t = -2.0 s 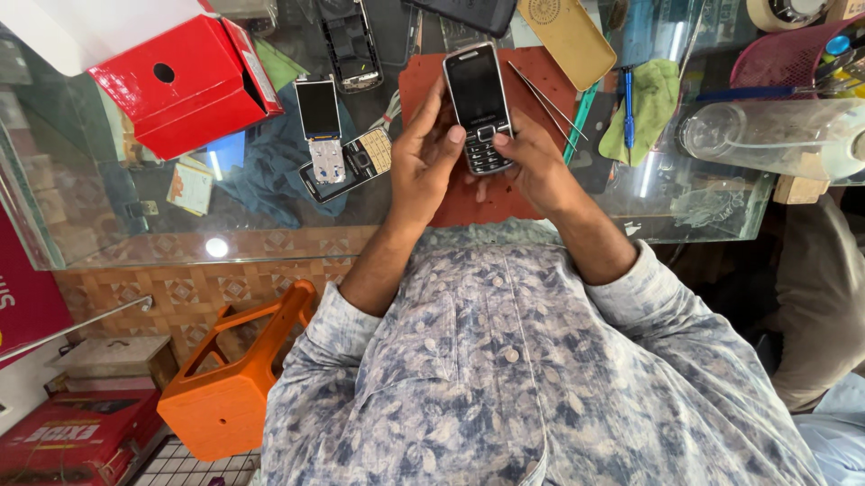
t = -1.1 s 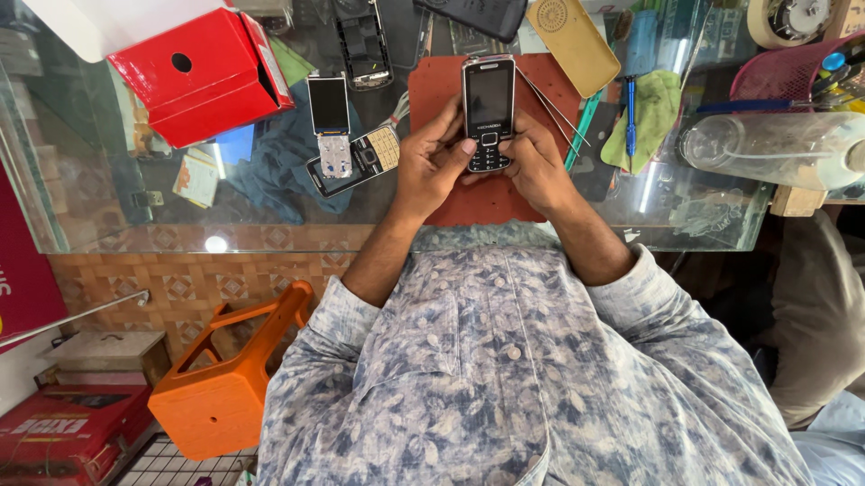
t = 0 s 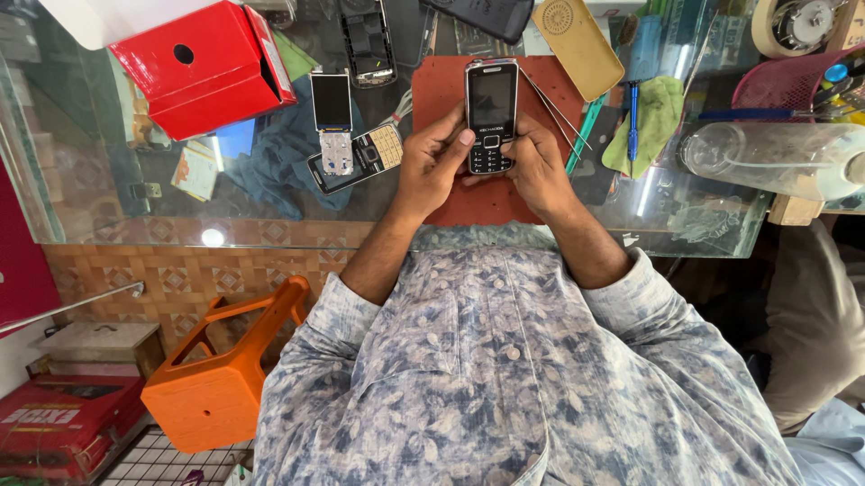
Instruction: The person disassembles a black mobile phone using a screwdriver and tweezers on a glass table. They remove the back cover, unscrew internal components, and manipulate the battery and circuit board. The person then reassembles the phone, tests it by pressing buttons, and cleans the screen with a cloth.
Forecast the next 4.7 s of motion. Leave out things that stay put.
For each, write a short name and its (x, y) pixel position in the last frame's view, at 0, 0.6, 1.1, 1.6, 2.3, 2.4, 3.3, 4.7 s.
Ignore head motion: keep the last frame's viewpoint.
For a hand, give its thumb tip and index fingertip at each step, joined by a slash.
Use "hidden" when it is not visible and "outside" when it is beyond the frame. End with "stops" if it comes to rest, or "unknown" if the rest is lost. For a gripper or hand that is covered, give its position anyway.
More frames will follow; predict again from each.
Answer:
black keypad mobile phone: (491, 117) (491, 118) (492, 118) (490, 116) (442, 114) (441, 121) (456, 134) (455, 151)
black phone back cover: (482, 14) (482, 14) (482, 14) (482, 14) (463, 7) (463, 23) (463, 147) (584, 76)
left hand: (469, 134)/(473, 95) (469, 134)/(472, 97) (470, 133)/(474, 96) (469, 132)/(473, 93) (426, 119)/(438, 90) (425, 119)/(438, 84) (460, 144)/(477, 85) (406, 122)/(475, 91)
right hand: (508, 144)/(486, 127) (509, 145)/(485, 126) (506, 147)/(486, 129) (530, 118)/(482, 122) (490, 32)/outside unknown

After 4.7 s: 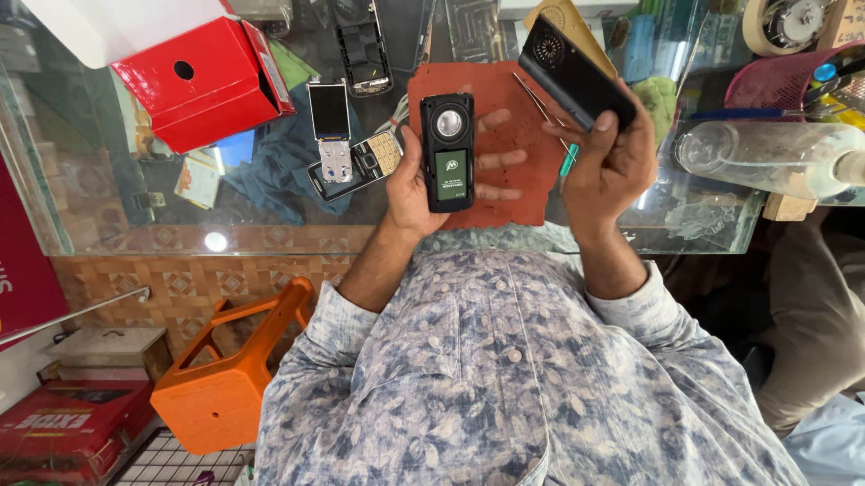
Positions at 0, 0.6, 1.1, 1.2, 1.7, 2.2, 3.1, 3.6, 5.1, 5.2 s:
black keypad mobile phone: (449, 153) (443, 145) (439, 147) (443, 147) (455, 149) (482, 143) (479, 143) (454, 146) (503, 183) (504, 183)
black phone back cover: (576, 76) (499, 129) (447, 149) (449, 149) (458, 147) (484, 142) (481, 141) (456, 145) (510, 107) (510, 107)
green cleaning cloth: (657, 105) (657, 105) (657, 105) (657, 105) (657, 105) (657, 105) (657, 105) (657, 105) (540, 141) (523, 150)
black phone housing frame: (362, 46) (362, 46) (362, 46) (362, 46) (362, 46) (354, 49) (390, 43) (402, 42) stops
left hand: (399, 125)/(468, 92) (401, 135)/(446, 126) (452, 144)/(463, 103) (459, 148)/(465, 106) (456, 150)/(464, 101) (387, 80)/(354, 52) (399, 95)/(379, 68) (433, 141)/(442, 90) (494, 177)/(509, 124) (495, 177)/(506, 124)
right hand: (606, 118)/(614, 80) (534, 171)/(526, 141) (465, 205)/(453, 178) (465, 204)/(453, 178) (457, 213)/(468, 161) (496, 174)/(505, 135) (506, 178)/(503, 144) (459, 211)/(467, 159) (553, 161)/(553, 151) (531, 171)/(521, 154)

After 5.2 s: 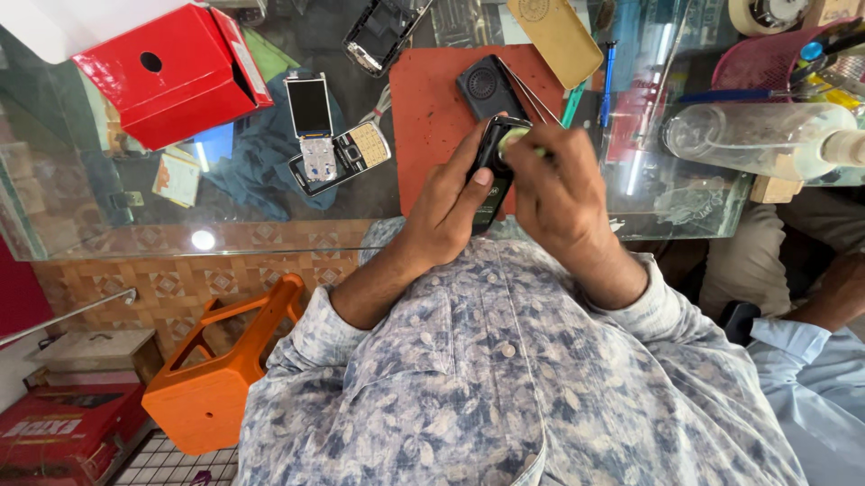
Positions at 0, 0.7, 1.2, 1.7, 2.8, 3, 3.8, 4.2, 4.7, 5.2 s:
black keypad mobile phone: (495, 174) (499, 175) (491, 173) (490, 182) (485, 177) (406, 140) (432, 136) (460, 131) (465, 149) (469, 147)
black phone back cover: (491, 92) (491, 92) (491, 92) (491, 92) (491, 92) (491, 92) (504, 125) (474, 167) (468, 156) (469, 146)
green cleaning cloth: (514, 140) (525, 153) (532, 197) (509, 165) (540, 141) (585, 138) (636, 127) stops
left hand: (486, 169)/(496, 113) (489, 177)/(497, 125) (476, 172)/(484, 115) (474, 175)/(493, 123) (459, 161)/(486, 123) (367, 136)/(403, 91) (381, 130)/(428, 99) (454, 142)/(461, 98) (465, 152)/(468, 106) (478, 161)/(469, 104)
right hand: (522, 162)/(512, 145) (530, 172)/(525, 150) (526, 170)/(525, 155) (526, 189)/(509, 168) (539, 177)/(526, 150) (597, 138)/(593, 126) (532, 154)/(532, 133) (474, 206)/(469, 158) (461, 219)/(470, 150) (458, 206)/(475, 147)

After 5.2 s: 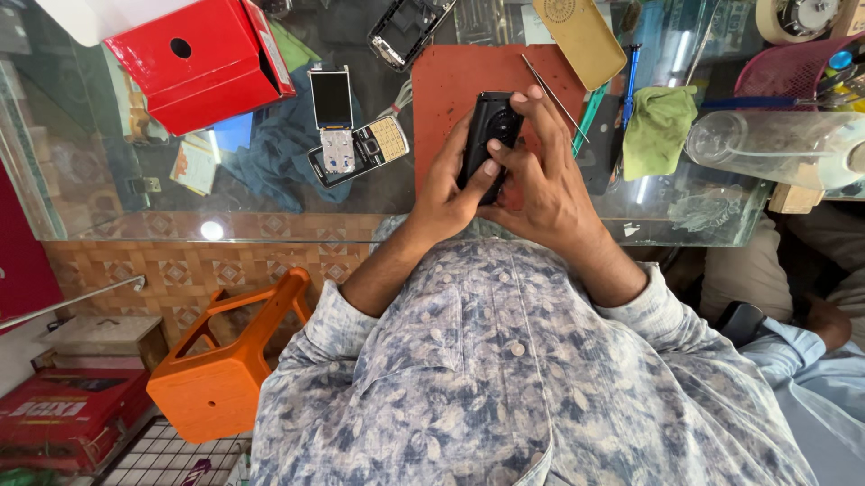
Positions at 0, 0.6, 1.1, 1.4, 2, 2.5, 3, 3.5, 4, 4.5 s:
black keypad mobile phone: (487, 147) (495, 151) (507, 120) (504, 118) (497, 120) stops
left hand: (495, 162)/(489, 105) (505, 167)/(500, 111) (489, 148)/(474, 96) (486, 146)/(469, 92) (485, 147)/(484, 98) (478, 148)/(479, 98) (479, 154)/(476, 97) stops
right hand: (473, 206)/(493, 147) (482, 197)/(522, 126) (520, 157)/(507, 124) (516, 147)/(501, 125) (510, 138)/(499, 123) (506, 154)/(494, 120) (509, 151)/(494, 119) stops

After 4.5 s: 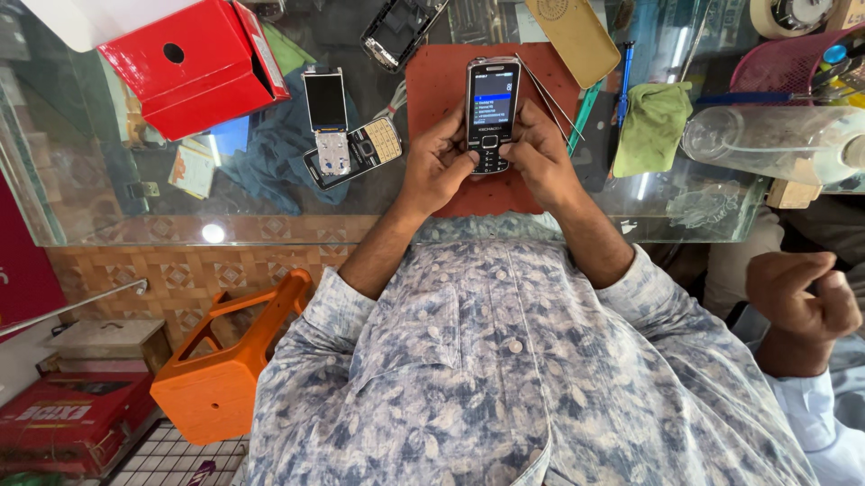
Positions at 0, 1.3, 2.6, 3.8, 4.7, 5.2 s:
green cleaning cloth: (651, 127) (651, 127) (622, 116) (471, 138) (483, 112) (471, 131)
phone circuit board with screen: (328, 123) (336, 110) (475, 127) (473, 113) (460, 127) (462, 122)
left hand: (474, 155)/(474, 94) (354, 117)/(305, 76) (499, 159)/(462, 92) (453, 163)/(455, 109) (467, 152)/(446, 113) (462, 150)/(416, 109)
right hand: (509, 148)/(494, 116) outside (670, 114)/(677, 105) (473, 161)/(455, 138) (495, 126)/(484, 98) (476, 152)/(466, 128)

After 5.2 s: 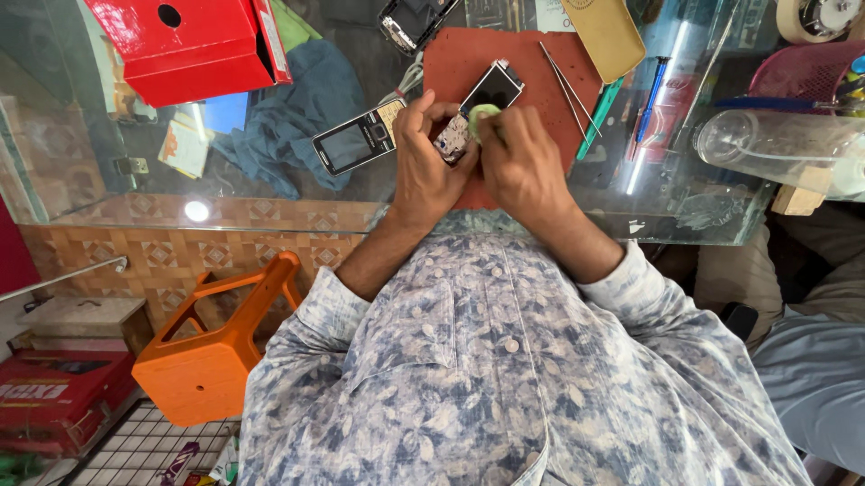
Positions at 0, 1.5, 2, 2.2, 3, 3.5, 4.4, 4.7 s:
green cleaning cloth: (484, 120) (494, 120) (490, 93) (517, 111) (569, 134) (579, 118) stops
phone circuit board with screen: (474, 111) (482, 113) (477, 123) (483, 117) (504, 116) (541, 171) (531, 191) (533, 187)
left hand: (472, 140)/(429, 94) (480, 141)/(446, 95) (482, 142)/(450, 96) (484, 143)/(450, 96) (495, 149)/(460, 91) (525, 226)/(502, 123) (541, 225)/(526, 166) (536, 225)/(527, 162)
right hand: (487, 143)/(479, 117) (502, 152)/(487, 119) (496, 126)/(485, 91) (516, 127)/(517, 93) (565, 133)/(585, 111) (527, 208)/(548, 123) (545, 222)/(537, 149) (541, 221)/(533, 148)

